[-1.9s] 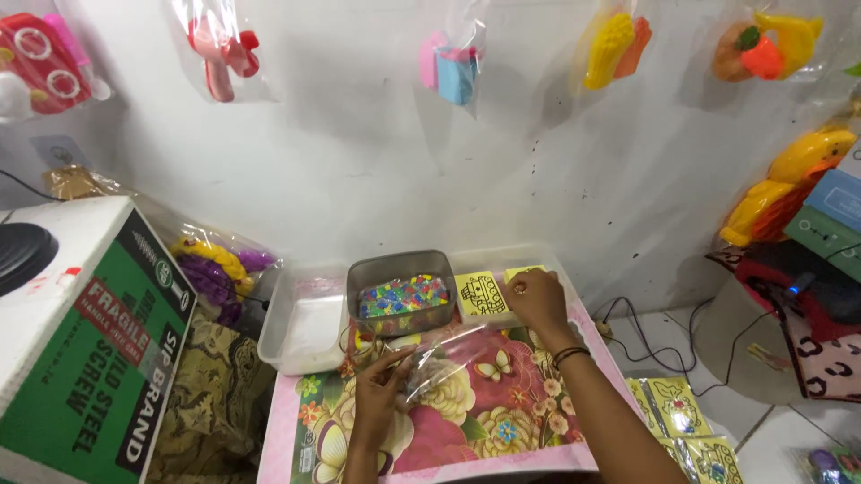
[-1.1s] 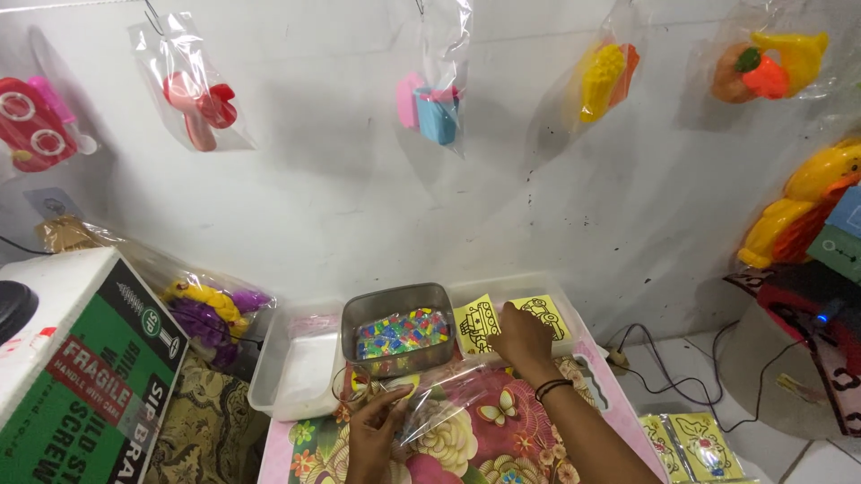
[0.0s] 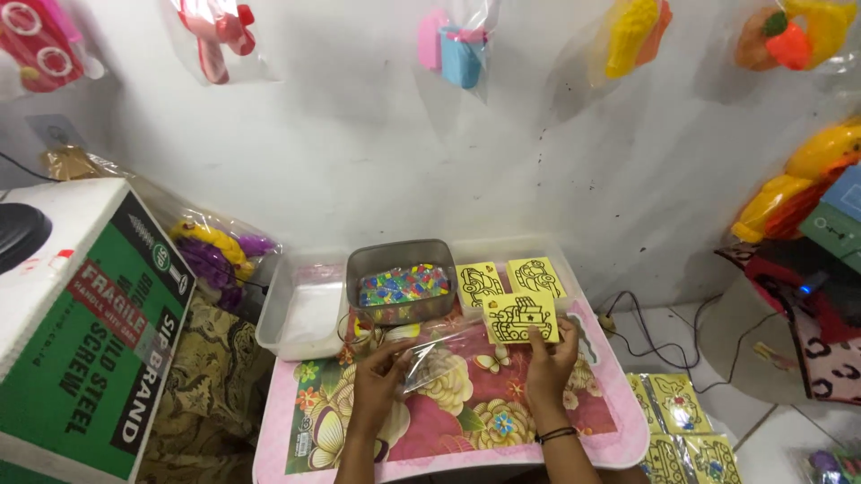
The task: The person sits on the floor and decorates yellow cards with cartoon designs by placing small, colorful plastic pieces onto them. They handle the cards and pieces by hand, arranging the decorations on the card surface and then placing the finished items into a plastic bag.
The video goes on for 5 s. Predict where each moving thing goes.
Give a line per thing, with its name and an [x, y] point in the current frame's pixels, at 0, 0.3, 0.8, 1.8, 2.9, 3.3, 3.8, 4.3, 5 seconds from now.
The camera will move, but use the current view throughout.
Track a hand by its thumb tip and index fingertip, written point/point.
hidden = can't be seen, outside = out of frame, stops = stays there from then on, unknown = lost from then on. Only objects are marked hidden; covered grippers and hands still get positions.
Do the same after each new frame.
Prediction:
yellow tank picture card: [521, 319] [520, 320] [518, 325] [510, 334] [487, 343] [475, 346] [461, 352] [456, 356] [438, 368]
clear plastic bag: [447, 352] [448, 353] [451, 356] [452, 356] [458, 358] [461, 353] [461, 353] [459, 356] [457, 367]
left hand: [409, 355]/[414, 343] [411, 356]/[415, 343] [413, 358]/[417, 344] [412, 359]/[412, 339] [429, 371]/[426, 343] [429, 369]/[405, 323] [422, 362]/[405, 328] [426, 367]/[408, 325] [427, 368]/[408, 325]
right hand: [535, 325]/[549, 319] [534, 328]/[556, 321] [532, 331]/[555, 322] [522, 340]/[543, 311] [501, 342]/[511, 324] [504, 338]/[497, 337] [502, 343]/[500, 333] [496, 345]/[492, 342] [490, 354]/[479, 357]

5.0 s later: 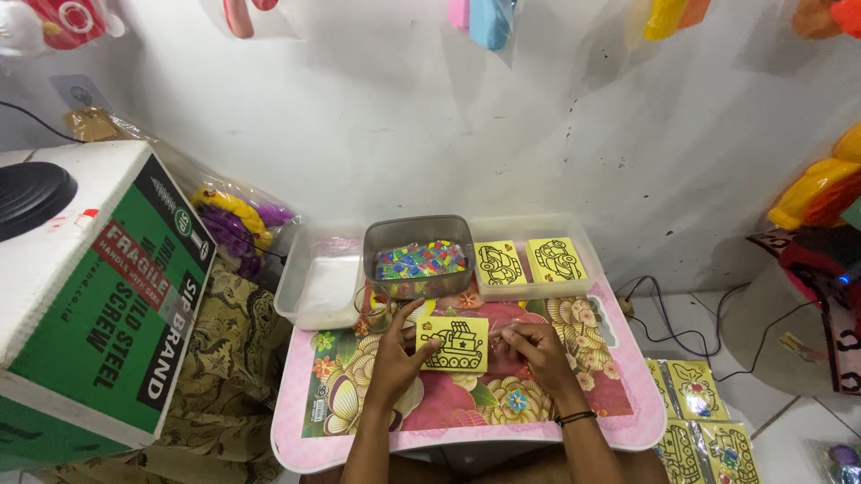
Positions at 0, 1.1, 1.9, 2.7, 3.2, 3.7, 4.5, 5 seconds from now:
left hand: [442, 343]/[424, 300] [441, 341]/[424, 300] [438, 338]/[428, 318] [441, 346]/[444, 342] [436, 341]/[439, 336] stops
right hand: [505, 334]/[494, 336] [502, 337]/[488, 320] [502, 335]/[494, 324] [496, 338]/[495, 337] [515, 322]/[513, 329] [516, 319]/[513, 322] [535, 312]/[523, 316] [536, 313]/[540, 300]

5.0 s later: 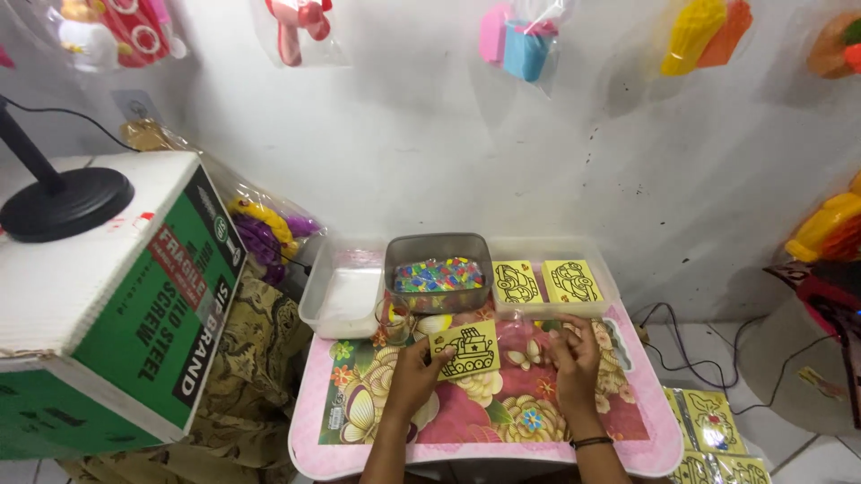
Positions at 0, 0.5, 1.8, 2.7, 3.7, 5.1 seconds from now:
thin wooden stick: hidden hidden hidden [384, 330] hidden [535, 337]
left hand: [453, 349]/[456, 346] [444, 361]/[445, 357] [443, 361]/[435, 340] [433, 350]/[426, 332] [447, 346]/[451, 342] [451, 350]/[453, 345]
right hand: [552, 333]/[556, 321] [420, 357]/[408, 329] [391, 338]/[391, 321] [389, 334]/[390, 323] [564, 326]/[568, 330] [548, 341]/[548, 336]

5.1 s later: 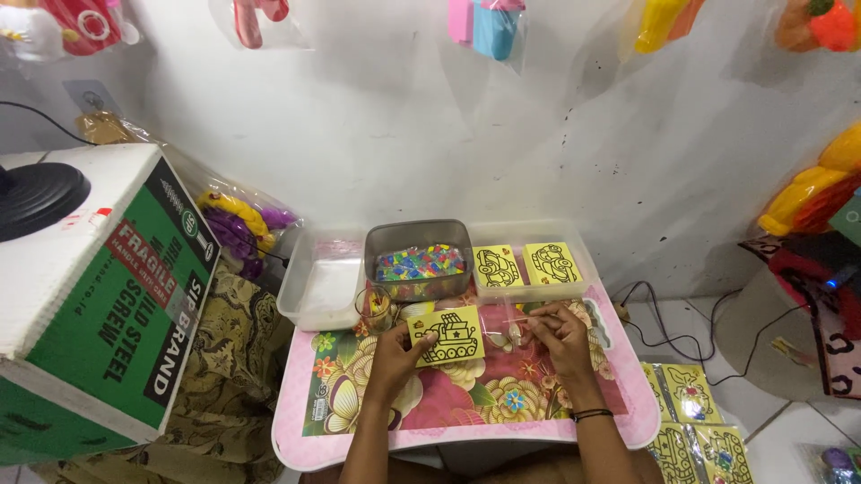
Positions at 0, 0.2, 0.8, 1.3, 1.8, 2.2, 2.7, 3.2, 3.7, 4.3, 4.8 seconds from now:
yellow tank picture card: [447, 337] [446, 338] [451, 343] [455, 347] [452, 359] stops
clear plastic bag: [471, 332] [470, 334] [473, 338] [475, 344] [471, 355] stops
thin wooden stick: [518, 319] [504, 319] [497, 325] hidden hidden hidden hidden hidden hidden hidden hidden
right hand: [531, 322]/[531, 317] [530, 323]/[528, 319] [512, 332]/[507, 321] [484, 330]/[477, 317] [474, 346]/[469, 337] [480, 341]/[475, 330] [473, 344]/[464, 330] [483, 339]/[467, 332] [484, 340]/[467, 326] [474, 350]/[456, 333] [475, 351]/[456, 331]

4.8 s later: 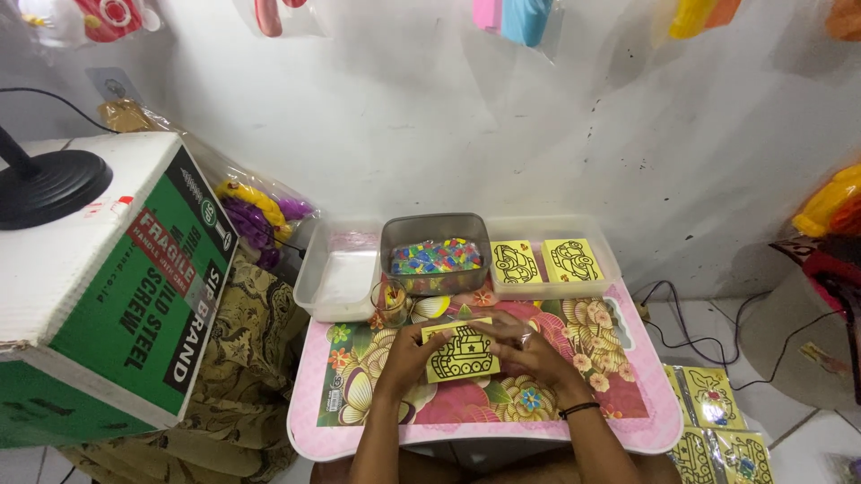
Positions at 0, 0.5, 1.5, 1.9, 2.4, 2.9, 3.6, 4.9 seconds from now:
small packet of colorful pieces: hidden hidden hidden hidden hidden hidden [447, 252] [519, 318]
left hand: [450, 333]/[453, 334] [444, 326]/[450, 329] [442, 324]/[442, 334] [442, 324]/[446, 327] [444, 322]/[448, 331] [442, 322]/[446, 330] [442, 324]/[446, 331] [434, 321]/[441, 327]
right hand: [489, 348]/[470, 327] [506, 331]/[500, 336] [493, 282]/[485, 275] [449, 254]/[441, 248] [443, 258]/[432, 238] [446, 259]/[450, 261] [444, 258]/[444, 250] [539, 314]/[537, 309]

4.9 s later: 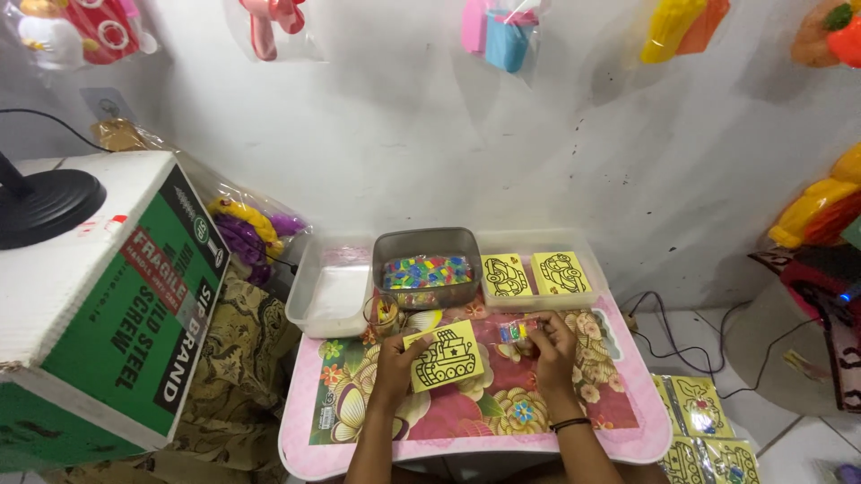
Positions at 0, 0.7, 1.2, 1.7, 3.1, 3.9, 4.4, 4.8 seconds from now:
small packet of colorful pieces: [513, 332] [498, 342] [501, 336] [488, 353] [469, 353] [469, 369] [474, 367] [473, 363]
left hand: [428, 337]/[435, 342] [437, 341]/[446, 343] [437, 339]/[446, 341] [437, 338]/[444, 340] [444, 343]/[449, 340] stops
right hand: [532, 327]/[529, 322] [509, 338]/[513, 322] [525, 327]/[529, 324] [527, 326]/[512, 332] [500, 347]/[501, 345] [493, 359]/[491, 355] [496, 355]/[497, 352] [498, 353]/[498, 348]

